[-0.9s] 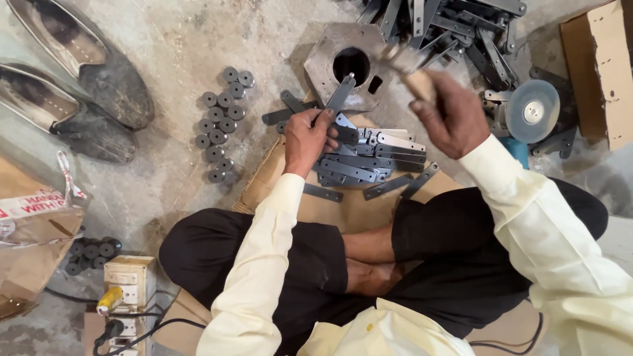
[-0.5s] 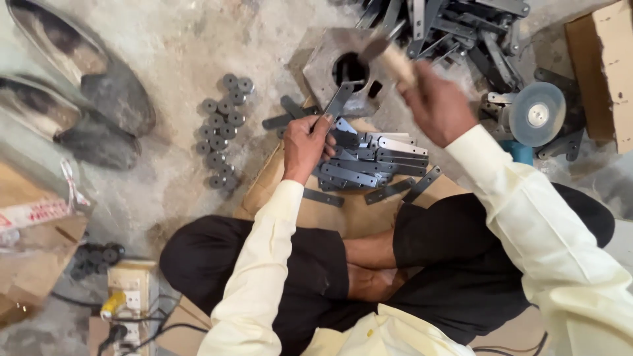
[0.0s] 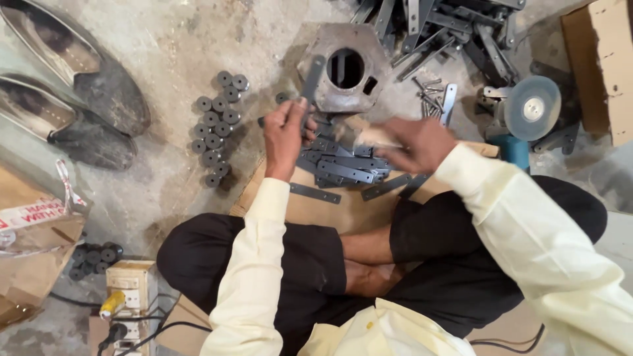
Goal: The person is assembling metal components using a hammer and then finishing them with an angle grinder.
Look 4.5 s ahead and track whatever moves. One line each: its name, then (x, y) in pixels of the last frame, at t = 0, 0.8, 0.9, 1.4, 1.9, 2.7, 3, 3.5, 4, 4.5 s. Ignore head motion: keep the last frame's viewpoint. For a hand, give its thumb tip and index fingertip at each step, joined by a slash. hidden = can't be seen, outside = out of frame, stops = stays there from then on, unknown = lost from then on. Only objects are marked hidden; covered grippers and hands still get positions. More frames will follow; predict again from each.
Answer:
wooden-handled hammer: (376, 136) (367, 191) (367, 191) (367, 191) (367, 191) (397, 115) (373, 83) (370, 81) (405, 79) (370, 79)
dark flat metal link assembly: (310, 87) (326, 98) stops
small metal rivet pin: hidden (415, 78) (414, 77) (341, 70) (335, 80) (338, 77) (338, 78) (336, 80) (334, 78) hidden
left hand: (303, 102)/(314, 114) (318, 111)/(324, 122) stops
right hand: (384, 150)/(379, 127) (420, 90)/(421, 81) (421, 86)/(422, 79) (345, 70)/(346, 61) (338, 84)/(340, 69) (396, 134)/(399, 115) (385, 95)/(393, 86) (378, 102)/(393, 93) (385, 97)/(397, 86) (375, 98)/(388, 88)

